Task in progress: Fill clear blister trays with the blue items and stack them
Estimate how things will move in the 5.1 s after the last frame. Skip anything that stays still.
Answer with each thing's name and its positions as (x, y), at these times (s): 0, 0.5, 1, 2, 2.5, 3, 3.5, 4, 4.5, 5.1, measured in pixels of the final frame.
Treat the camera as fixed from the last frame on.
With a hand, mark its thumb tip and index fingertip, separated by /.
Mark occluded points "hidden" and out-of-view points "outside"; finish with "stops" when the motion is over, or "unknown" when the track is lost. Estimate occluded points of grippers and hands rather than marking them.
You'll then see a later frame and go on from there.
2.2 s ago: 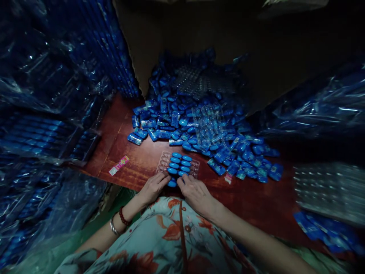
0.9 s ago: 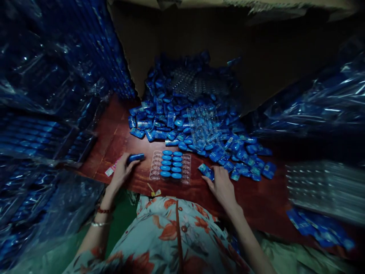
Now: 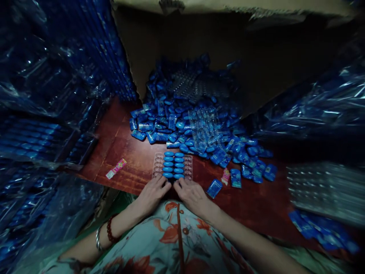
small blue pack: (164, 182) (167, 182) (152, 186) stops
small blue pack: (187, 187) (182, 187) (176, 187) stops
small blue pack: (214, 189) (214, 189) (214, 185) (202, 185) (194, 161) hidden hidden hidden hidden hidden
small blue pack: hidden hidden hidden (142, 160) (157, 150) (162, 154) (157, 156) stops
left hand: (164, 187)/(171, 187) (161, 187)/(170, 180) (146, 163)/(146, 152) (144, 164)/(143, 158) (150, 147)/(155, 148) (158, 157)/(164, 150) (153, 158)/(157, 159) (151, 157)/(158, 157) (152, 154)/(157, 154) (157, 159)/(162, 159)
right hand: (181, 187)/(177, 187) (177, 188)/(174, 184) (213, 193)/(209, 182) (205, 190)/(204, 180) (201, 166)/(196, 160) (196, 161)/(187, 158) (192, 161)/(186, 160) (188, 159)/(185, 161) stops

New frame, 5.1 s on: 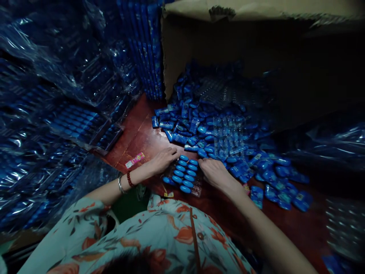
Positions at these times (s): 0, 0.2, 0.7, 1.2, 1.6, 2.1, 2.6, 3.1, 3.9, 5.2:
small blue pack: (168, 180) (168, 180) (166, 183) (173, 192) hidden hidden hidden hidden hidden hidden
small blue pack: (257, 196) (257, 196) (257, 196) (257, 196) (257, 196) (257, 196) (257, 196) (258, 194) (214, 177) (205, 168)
left hand: (174, 158)/(178, 159) (173, 158)/(178, 158) (166, 186)/(170, 178) (171, 196)/(171, 196) (176, 193)/(176, 194) (179, 181)/(184, 176) (200, 191)/(205, 169) (167, 143)/(169, 139) (158, 164)/(156, 157) (173, 164)/(179, 164)
right hand: (204, 166)/(201, 167) (204, 167)/(201, 166) (207, 183)/(208, 171) (200, 184)/(203, 174) (201, 183)/(201, 175) (213, 182)/(208, 176) (211, 167)/(205, 161) (255, 190)/(261, 187) (220, 181)/(219, 176) (216, 179)/(213, 168)

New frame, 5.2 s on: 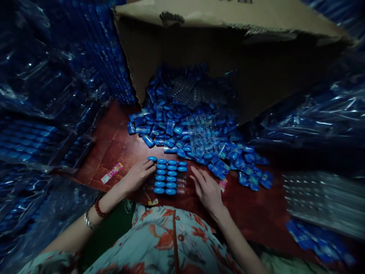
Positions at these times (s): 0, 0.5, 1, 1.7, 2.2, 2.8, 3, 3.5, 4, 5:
small blue pack: hidden hidden (145, 140) (147, 175) (146, 179) (143, 178) (149, 177) hidden hidden hidden
small blue pack: hidden (219, 172) (189, 174) (183, 171) (180, 172) (180, 172) (180, 172) (180, 172) hidden hidden
left hand: (152, 170)/(158, 169) (142, 150)/(144, 144) (150, 145)/(142, 128) (147, 174)/(150, 171) (141, 179)/(139, 174) (142, 181)/(146, 174) (145, 179)/(150, 172) (150, 177)/(158, 170) (168, 172)/(164, 157) (167, 131)/(172, 121)
right hand: (195, 177)/(191, 167) (216, 174)/(217, 165) (194, 179)/(191, 173) (187, 179)/(179, 178) (176, 189)/(171, 175) (175, 188)/(172, 169) (191, 177)/(186, 170) (182, 186)/(177, 182) (205, 164)/(207, 152) (210, 145)/(207, 134)

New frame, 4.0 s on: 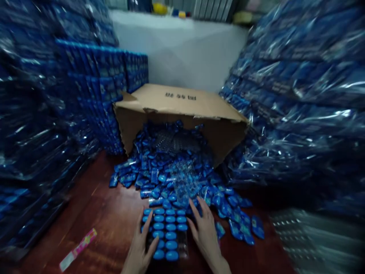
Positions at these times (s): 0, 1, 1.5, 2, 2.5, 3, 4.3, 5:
small blue pack: hidden hidden (138, 182) (136, 231) (142, 234) hidden hidden hidden
small blue pack: hidden hidden hidden (191, 234) (181, 235) (180, 223) (181, 235) (181, 235)
small blue pack: hidden hidden hidden hidden hidden hidden (123, 236) (139, 239)
small blue pack: hidden hidden hidden hidden hidden hidden (177, 195) (192, 252)
left hand: (153, 234)/(148, 212) (151, 180)/(157, 169) (141, 184)/(140, 178) (136, 236)/(135, 228) (133, 245)/(145, 231) (142, 244)/(155, 239) (123, 241)/(120, 231) (138, 250)/(146, 239)
right hand: (192, 216)/(191, 200) (192, 192)/(187, 181) (172, 192)/(168, 192) (197, 236)/(193, 229) (194, 241)/(179, 230) (186, 238)/(174, 231) (179, 197)/(180, 189) (191, 258)/(193, 229)

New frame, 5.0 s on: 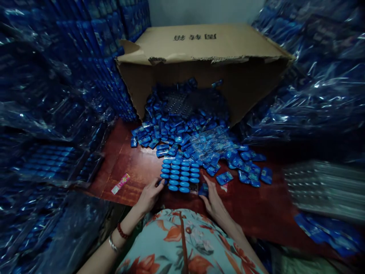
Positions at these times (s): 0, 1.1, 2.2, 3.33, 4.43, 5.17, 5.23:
small blue pack: (204, 190) (198, 184) hidden hidden hidden hidden hidden
small blue pack: hidden hidden hidden (146, 164) (159, 190) stops
left hand: (161, 187)/(166, 181) (161, 187)/(169, 180) (158, 154)/(160, 149) (145, 166)/(145, 163) (155, 188)/(154, 183) (154, 194)/(161, 188) (155, 194)/(163, 188)
right hand: (203, 193)/(204, 176) (205, 192)/(198, 181) (201, 169)/(188, 166) unknown

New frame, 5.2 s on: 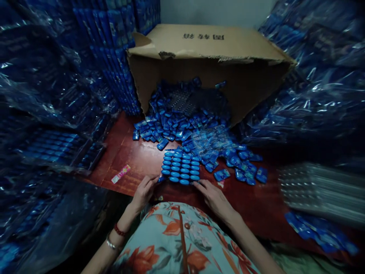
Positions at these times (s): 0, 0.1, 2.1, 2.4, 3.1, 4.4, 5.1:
clear blister tray with blue items: (180, 167) (180, 167) hidden hidden (126, 177) (127, 124) (127, 124)
empty clear blister tray: (212, 142) (212, 142) (212, 142) (212, 142) (212, 142) (212, 142) (199, 158)

